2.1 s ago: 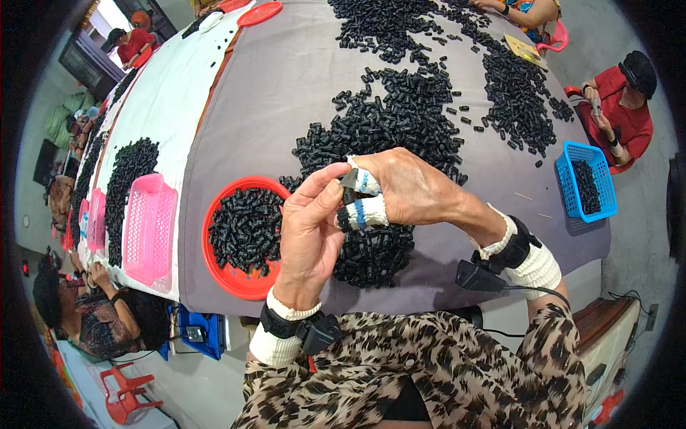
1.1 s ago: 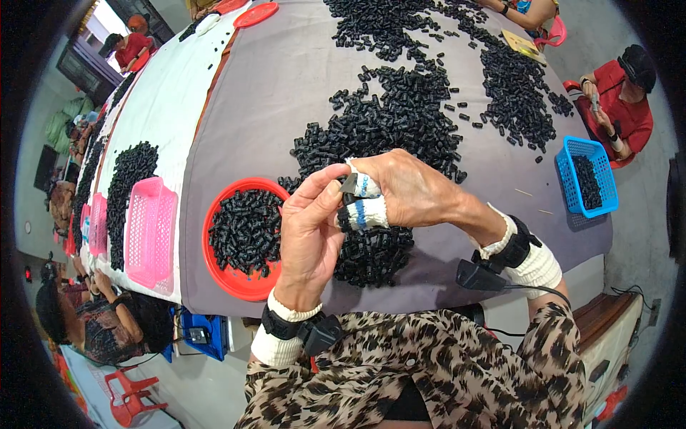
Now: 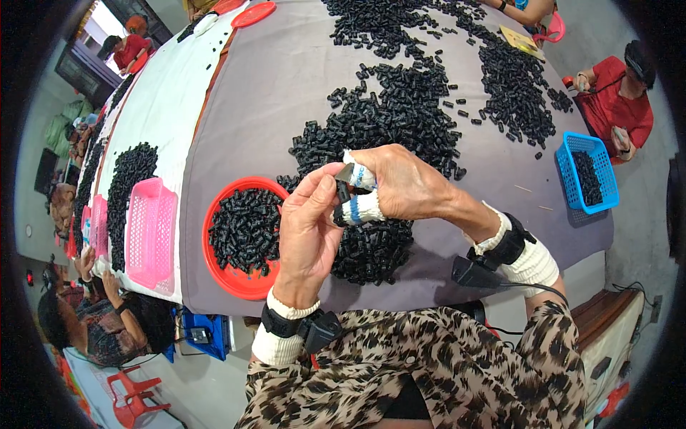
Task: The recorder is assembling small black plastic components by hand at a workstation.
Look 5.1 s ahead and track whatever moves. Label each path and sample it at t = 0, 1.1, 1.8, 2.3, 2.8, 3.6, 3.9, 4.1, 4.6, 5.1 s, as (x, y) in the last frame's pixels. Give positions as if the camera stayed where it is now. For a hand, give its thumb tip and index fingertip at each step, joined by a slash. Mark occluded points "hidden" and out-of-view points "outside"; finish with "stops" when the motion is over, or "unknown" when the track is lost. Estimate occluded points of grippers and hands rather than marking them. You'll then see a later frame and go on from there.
small metal trimming blade: (345, 173) (343, 193) (401, 160) (389, 191) (379, 218) (349, 169) (341, 160) (345, 163) (355, 156) (352, 160)
left hand: (324, 177)/(338, 163) (319, 186)/(329, 175) (346, 224)/(340, 213) (361, 261)/(364, 241) (350, 183)/(354, 173) (326, 175)/(333, 165) (323, 168)/(320, 150) (321, 166)/(321, 145) (318, 180)/(326, 150) (327, 180)/(329, 150)
right hand: (346, 212)/(348, 185) (339, 221)/(352, 203) (404, 178)/(408, 176) (398, 297)/(398, 291) (389, 229)/(391, 220) (358, 180)/(351, 157) (350, 181)/(345, 158) (347, 181)/(350, 158) (337, 206)/(351, 171) (340, 199)/(351, 170)

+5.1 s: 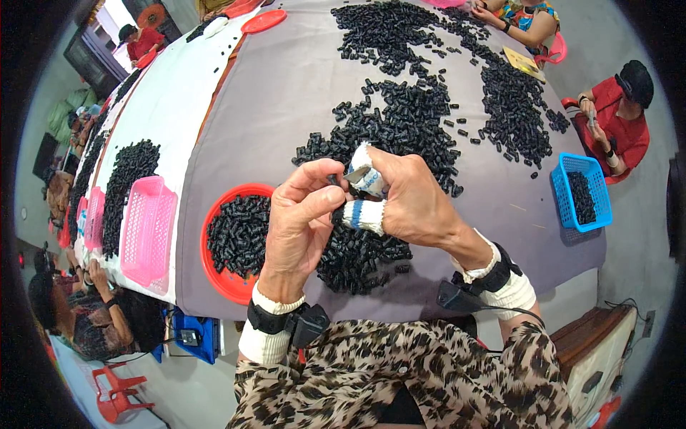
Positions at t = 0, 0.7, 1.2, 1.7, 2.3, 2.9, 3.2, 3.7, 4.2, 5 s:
small metal trimming blade: (357, 175) (355, 169) (345, 176) (346, 180) (347, 185) (354, 178) (352, 182) (350, 187) (357, 189) (359, 177)
small black plastic cylinder: (336, 186) (335, 187) (341, 193) (343, 196) (347, 199) (344, 195) (347, 199) (349, 202) (347, 199) (347, 193)
left hand: (333, 193)/(336, 164) (322, 188)/(329, 160) (327, 192)/(335, 166) (329, 190)/(340, 165) (332, 187)/(343, 171) (327, 188)/(341, 165) (329, 191)/(342, 171) (334, 194)/(345, 175) (333, 192)/(345, 173) (334, 187)/(345, 168)
right hand: (344, 211)/(355, 184) (344, 203)/(357, 175) (343, 211)/(362, 188) (348, 216)/(350, 189) (346, 216)/(359, 197) (347, 220)/(359, 197) (354, 223)/(358, 195) (357, 221)/(358, 197) (353, 222)/(362, 204) (349, 213)/(365, 194)

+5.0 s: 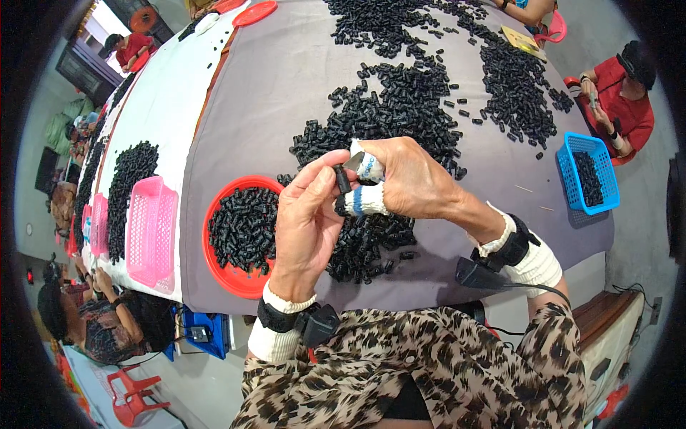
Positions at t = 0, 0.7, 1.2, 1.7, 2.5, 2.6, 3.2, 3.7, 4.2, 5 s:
small metal trimming blade: (355, 162) (346, 171) (347, 173) (351, 174) (354, 166) (353, 167) (332, 171) (320, 184) (319, 189) (322, 192)
small black plastic cylinder: (343, 179) (343, 188) (344, 189) (348, 190) (340, 185) (338, 185) (326, 196) (293, 202) (317, 204) (275, 206)
left hand: (328, 174)/(339, 153) (327, 179)/(338, 160) (328, 177)/(339, 161) (330, 178)/(339, 162) (316, 176)/(334, 158) (310, 177)/(332, 160) (317, 184)/(320, 165) (276, 193)/(290, 180) (301, 192)/(312, 177) (260, 202)/(262, 189)
right hand: (346, 200)/(362, 179) (349, 208)/(354, 183) (350, 209)/(349, 182) (348, 209)/(352, 184) (347, 206)/(357, 181) (347, 206)/(355, 180) (333, 208)/(348, 188) (321, 214)/(335, 198) (323, 226)/(336, 203) (323, 218)/(337, 201)

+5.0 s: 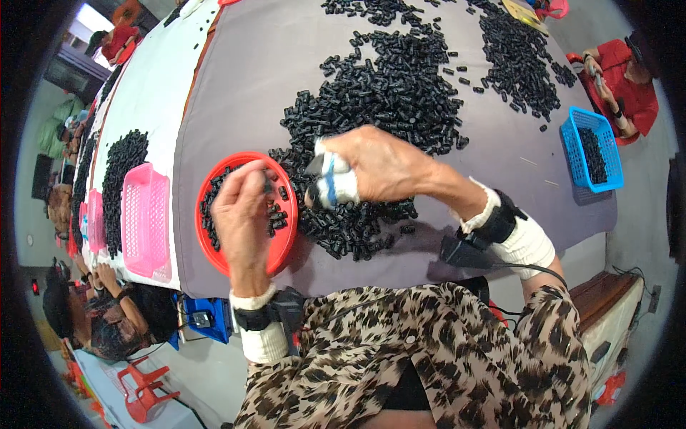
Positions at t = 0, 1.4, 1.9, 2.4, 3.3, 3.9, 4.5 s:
small metal trimming blade: (315, 165) (315, 140) (309, 138) (328, 130) (350, 130) (344, 134) (331, 142)
small black plastic cylinder: hidden (286, 168) (291, 162) (299, 158) (314, 149) (318, 149) (326, 160)
left hand: (250, 180)/(251, 166) (262, 167)/(280, 139) (270, 158)/(282, 139) (277, 154)/(287, 134) (293, 150)/(308, 122) (296, 146)/(314, 123) (305, 146)/(322, 128)
right hand: (317, 194)/(332, 174) (310, 196)/(316, 167) (296, 198)/(313, 160) (311, 180)/(322, 148) (329, 169)/(335, 148) (333, 167)/(343, 152) (327, 186)/(344, 157)

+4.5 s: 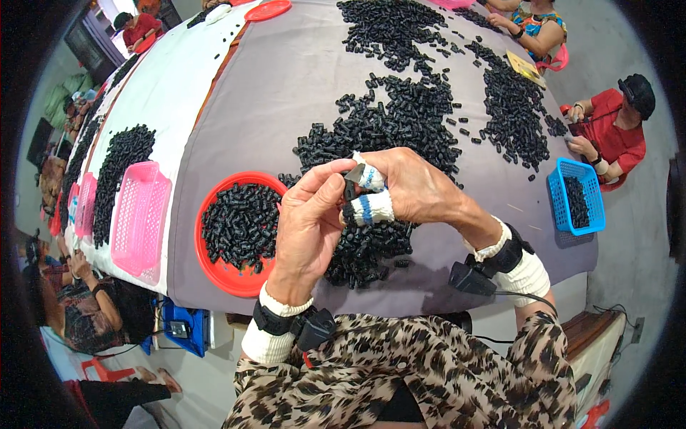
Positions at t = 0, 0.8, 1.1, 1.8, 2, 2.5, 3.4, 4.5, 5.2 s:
left hand: (334, 174)/(348, 160) (336, 175)/(350, 162) (338, 176)/(353, 163) (338, 178)/(355, 165) (333, 179)/(352, 166) (335, 181)/(355, 166) (335, 178)/(353, 166) (353, 186)/(358, 169) (340, 178)/(350, 164)
right hand: (349, 211)/(362, 189) (353, 205)/(357, 189) (356, 211)/(355, 189) (358, 216)/(365, 191) (361, 216)/(369, 193) (360, 212)/(375, 191) (357, 217)/(367, 193) (363, 208)/(373, 186) (355, 212)/(371, 188)

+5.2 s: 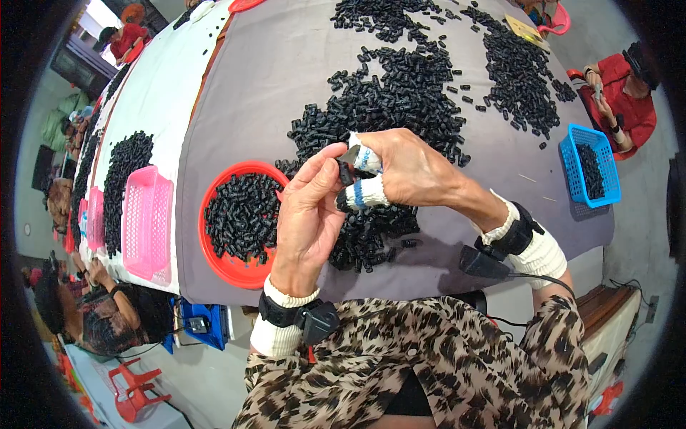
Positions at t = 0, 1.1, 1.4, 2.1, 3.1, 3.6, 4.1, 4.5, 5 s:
small metal trimming blade: (349, 154) (346, 160) (346, 163) (351, 157) (346, 168) (376, 132) (405, 143) (411, 149) (341, 141)
left hand: (327, 161)/(338, 144) (325, 170)/(335, 148) (327, 169)/(336, 149) (342, 174)/(345, 149) unknown
right hand: (347, 195)/(364, 167) (346, 197)/(364, 175) (348, 193)/(363, 176) (349, 197)/(362, 174) (349, 197)/(356, 177) (378, 149)/(387, 151) (413, 161)/(415, 160) (417, 167)/(417, 166) (334, 182)/(339, 159)

